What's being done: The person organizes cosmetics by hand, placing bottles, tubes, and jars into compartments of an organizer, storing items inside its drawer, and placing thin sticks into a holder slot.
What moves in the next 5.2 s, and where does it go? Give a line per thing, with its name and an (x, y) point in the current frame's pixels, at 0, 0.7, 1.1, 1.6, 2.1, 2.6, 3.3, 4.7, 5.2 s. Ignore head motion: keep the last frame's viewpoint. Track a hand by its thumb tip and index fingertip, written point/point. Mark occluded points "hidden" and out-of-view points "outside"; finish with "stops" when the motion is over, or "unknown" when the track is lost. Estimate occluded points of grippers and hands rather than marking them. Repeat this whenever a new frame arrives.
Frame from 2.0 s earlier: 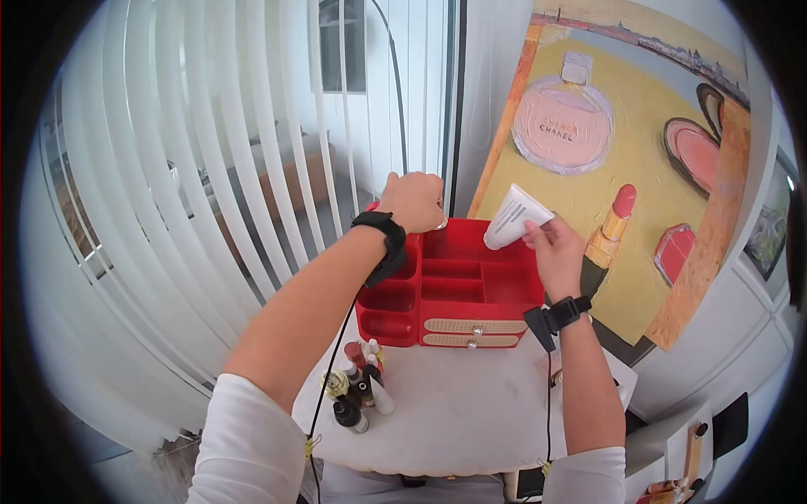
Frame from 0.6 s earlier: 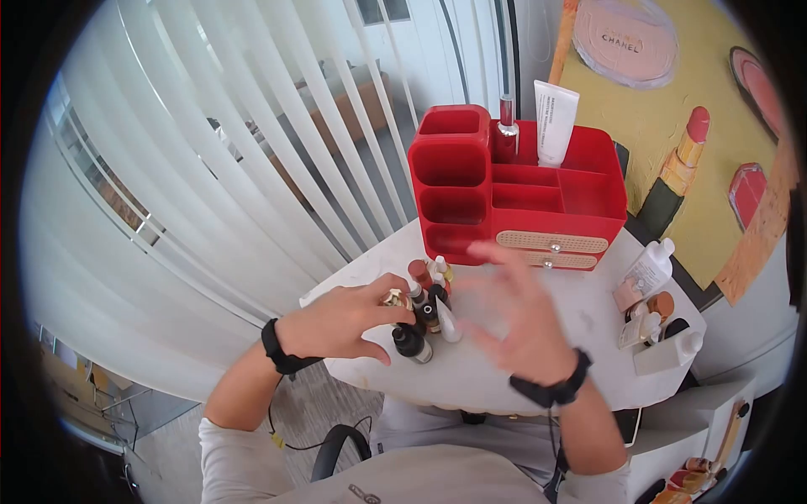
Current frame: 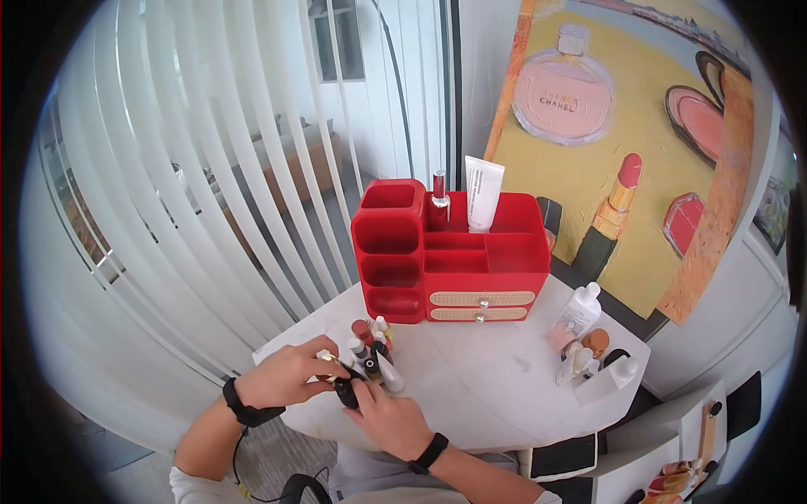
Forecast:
navy bottle with gold top: (330, 367) (442, 187) (457, 203) (457, 217) (452, 222) (453, 213) (453, 197) stops
dark spray bottle with white label: (349, 393) (532, 231) (532, 203) (504, 204) (497, 204) stops
left hand: (328, 391)/(345, 377) (438, 183)/(433, 151) (459, 198)/(460, 170) (479, 186)/(484, 158) (475, 182)/(477, 151) (474, 172)/(473, 159) (462, 178)/(460, 139) (326, 362)/(324, 341) (365, 385)/(367, 355)
right hand: (351, 414)/(360, 385) (535, 235)/(555, 218) (528, 210)/(546, 192) (498, 212)/(516, 195) (493, 221)/(506, 200) (494, 224)/(510, 207) (506, 221)/(520, 182) (511, 224)/(518, 202) (389, 378)/(374, 344)

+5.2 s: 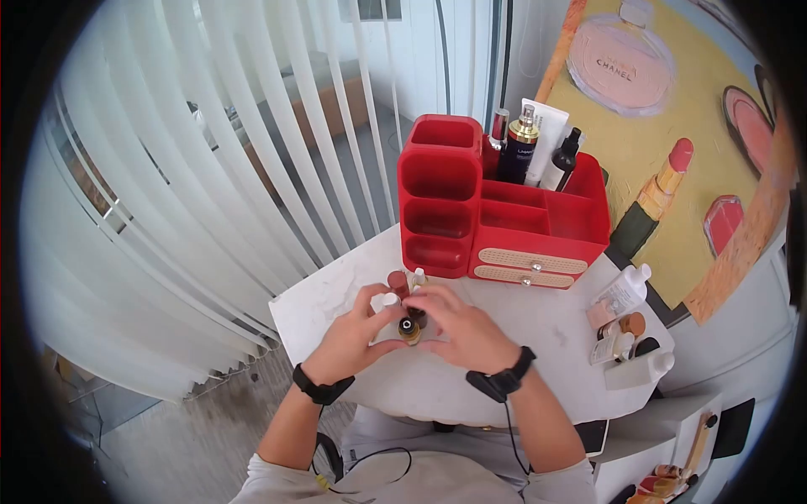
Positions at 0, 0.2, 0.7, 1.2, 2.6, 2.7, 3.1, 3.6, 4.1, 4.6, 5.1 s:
bunch of small white, amber and dark bottles: (407, 324) (409, 330) (528, 239) (530, 178) (517, 181) stops
coral bottle: (398, 283) (398, 283) hidden hidden (421, 306) (443, 322) (479, 192) (493, 197) stops
pair of white-capped nail polishes: (419, 278) (419, 278) (419, 278) (419, 278) (441, 306) (462, 321) (555, 212) (519, 211) stops
wide white bottle with printed label: (624, 291) (624, 291) (624, 291) (624, 291) (624, 291) (624, 291) (624, 291) (624, 291) (624, 291) (624, 291) (633, 265)
left hand: (397, 347)/(404, 314) (405, 353)/(406, 327) (520, 262)/(526, 230) (530, 178)/(522, 154) (431, 318)/(438, 296) (446, 333)/(456, 313) (499, 213)/(483, 179) (498, 225)/(503, 181) (496, 285)/(494, 289) (492, 302)/(490, 304) (492, 301)/(490, 303)
right hand: (426, 342)/(415, 303) (419, 351)/(412, 318) (543, 265)/(552, 236) (546, 176)/(550, 161) (438, 318)/(441, 300) (454, 335)/(460, 320) (565, 213)/(566, 197) (512, 223)/(519, 201) (506, 324)/(513, 307) (645, 263)/(657, 236) (641, 279)/(642, 250)

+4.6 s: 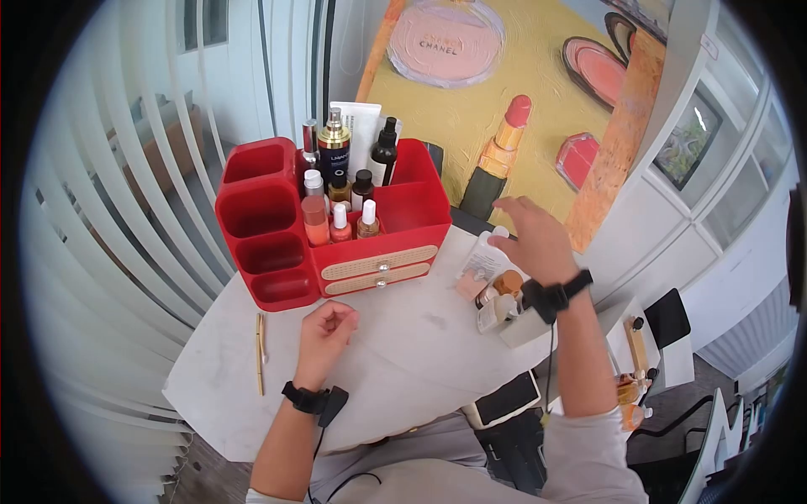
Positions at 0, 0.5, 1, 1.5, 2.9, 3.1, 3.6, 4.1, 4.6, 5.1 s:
wide white bottle with printed label: (488, 256) (488, 230) (374, 337) (348, 310) (340, 307) stops
clear labelled bottle: (489, 314) (489, 314) (489, 314) (489, 314) (411, 157) (404, 159) stops
pink bottle: (470, 286) (470, 286) (470, 286) (470, 286) (470, 286) (470, 286) (471, 283) (448, 184) (418, 163) (418, 167)
left hand: (355, 316)/(354, 318) (354, 315)/(353, 317) (392, 358)/(384, 319) (359, 330)/(342, 300) (358, 326)/(336, 297) stops
right hand: (499, 227)/(505, 198) (501, 241)/(493, 213) (402, 342)/(373, 321) (497, 282)/(511, 267) (421, 142)/(411, 131) (406, 140)/(400, 130) (479, 280)/(487, 264) (458, 193)/(461, 181) (414, 177)/(429, 144) (490, 294)/(496, 277)

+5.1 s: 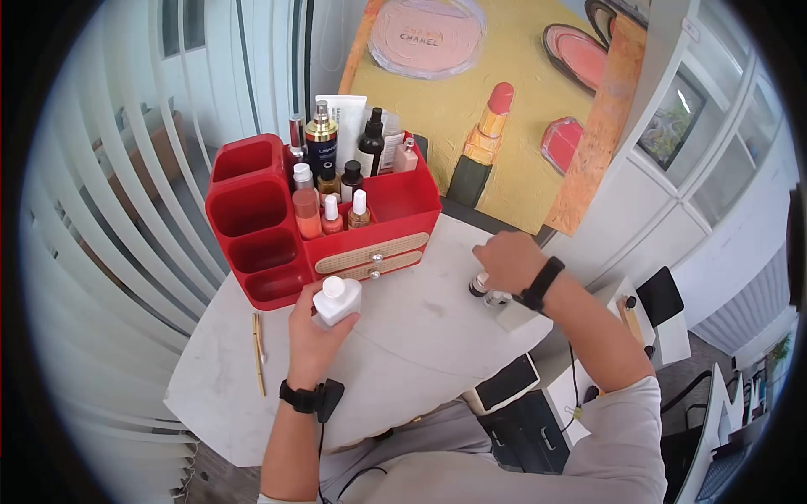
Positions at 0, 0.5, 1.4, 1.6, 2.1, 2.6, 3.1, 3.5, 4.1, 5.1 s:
wide white bottle with printed label: (337, 301) (347, 303) (318, 297) stops
square white bottle: (514, 316) (517, 307) (363, 313) stops
small clear bottle with white cap: hidden hidden (503, 294) (497, 293) (426, 322) (392, 323) stops
tiny jar with silver lid: hidden hidden hidden hidden (512, 291) (506, 291) (445, 310) (413, 324) (395, 161) (389, 169)
amber jar with orange lid: (501, 268) (501, 268) (501, 268) (501, 268) (501, 268) (501, 268) (501, 268) (501, 268) hidden (505, 226)
left hand: (356, 318)/(332, 286) (358, 322)/(336, 286) (341, 310)/(320, 285) (339, 311)/(318, 286) (333, 314)/(307, 280) stops
right hand: (484, 278)/(489, 261) (526, 317)/(528, 281) (492, 297)/(509, 269) (484, 300)/(499, 273) (423, 326)/(427, 313) (492, 320)/(503, 293) (447, 329)/(446, 303) (413, 339)/(413, 326) (399, 163)/(394, 150) (500, 240)/(507, 215)

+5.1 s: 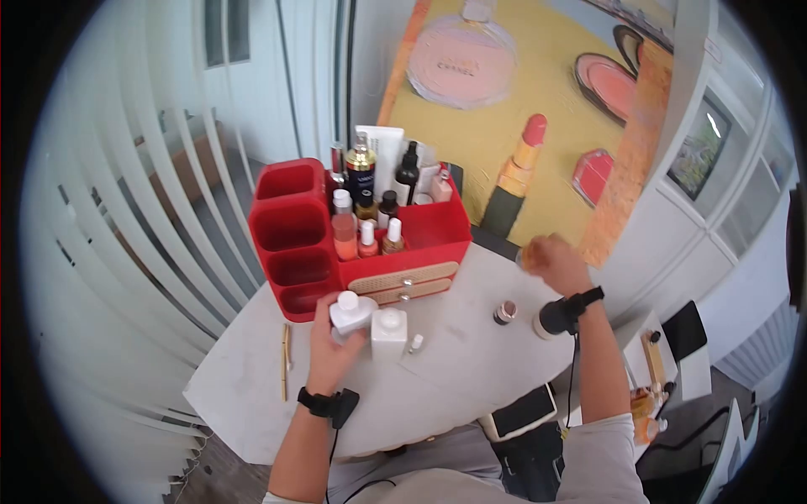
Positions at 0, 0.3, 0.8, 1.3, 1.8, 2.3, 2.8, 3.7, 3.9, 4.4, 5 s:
wide white bottle with printed label: (352, 314) (352, 315) (353, 312) (352, 312) (353, 313) (354, 311) (352, 312) (351, 320) (358, 344) (365, 341) (435, 204)
square white bottle: (388, 334) (388, 334) (388, 334) (388, 334) (388, 334) (388, 334) (388, 334) (388, 339) (409, 359) (477, 325) (495, 314)
small clear bottle with white cap: (415, 344) (415, 344) (415, 344) (415, 344) (415, 344) (443, 289) (472, 225) (461, 228) stops
amber jar with orange lid: (532, 258) (447, 213) (441, 216) (441, 216) (441, 216) (441, 216) (441, 216) (441, 216) (441, 216) (441, 216) hidden
small dark jar with shiny lid: (504, 312) (504, 312) (504, 312) (499, 277) (416, 215) (412, 219) (412, 219) (412, 219) (412, 219) (412, 219) hidden
left hand: (359, 332)/(341, 296) (363, 333)/(346, 295) (359, 331)/(345, 293) (361, 331)/(345, 294) (362, 331)/(346, 294) (360, 330)/(344, 292) (362, 330)/(347, 293) (362, 337)/(350, 311) (360, 361)/(357, 333) (371, 362)/(363, 330) (438, 221)/(428, 180)
right hand: (527, 272)/(535, 248) (449, 221)/(468, 191) (477, 246)/(495, 224) (497, 281)/(497, 259) (419, 226)/(407, 201) (436, 315)/(431, 295) (470, 230)/(479, 223) (381, 372)/(377, 333) (399, 387)/(396, 349) (455, 353)/(464, 325) (480, 342)/(492, 317)

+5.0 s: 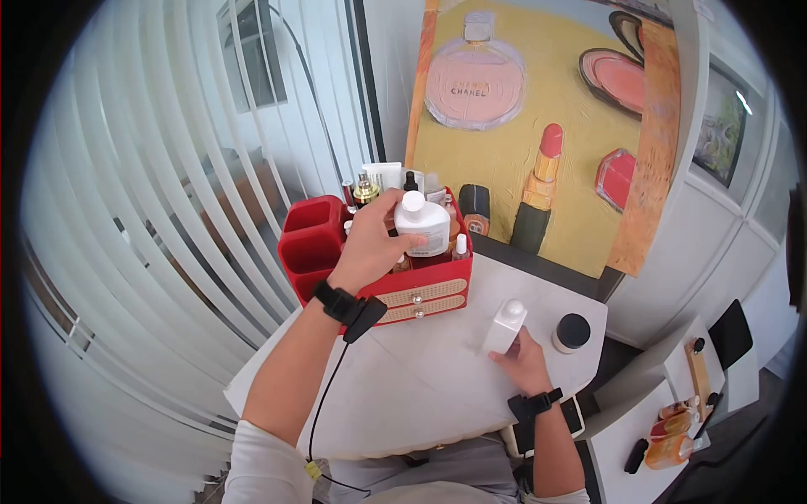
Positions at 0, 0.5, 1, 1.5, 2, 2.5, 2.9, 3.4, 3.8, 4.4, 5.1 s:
square white bottle: (504, 328) (503, 329) (505, 327) (427, 336) (419, 313) hidden hidden hidden hidden hidden hidden
cream jar with black lid: (570, 334) (570, 334) (570, 334) (570, 334) (570, 334) (568, 336) (511, 352) (436, 308) (430, 292) hidden hidden
lower red drawer with woven front: (420, 309) (420, 309) (418, 308) (421, 363) (428, 358) (418, 308) stops
upper red drawer with woven front: (419, 294) (419, 294) (419, 294) (419, 294) (419, 294) (419, 294) (418, 294) (421, 348) (421, 317) (418, 295) (418, 295)
left hand: (426, 241)/(416, 205) (428, 242)/(423, 206) (416, 334)/(420, 311) (429, 399)/(436, 369) (429, 392)/(434, 364) (425, 333)/(422, 308) (423, 318)/(423, 290) (431, 382)/(436, 351) (424, 345)/(426, 318) (312, 364)/(301, 334) (311, 373)/(311, 337)
right hand: (492, 355)/(505, 331) (492, 356)/(506, 332) (489, 350)/(511, 318) (459, 343)/(452, 310) (485, 317)/(491, 301) (558, 348)/(572, 316) (507, 366)/(524, 334) (435, 328)/(434, 289) (507, 266)/(501, 267) (485, 280)/(484, 277) (484, 287)/(483, 283)

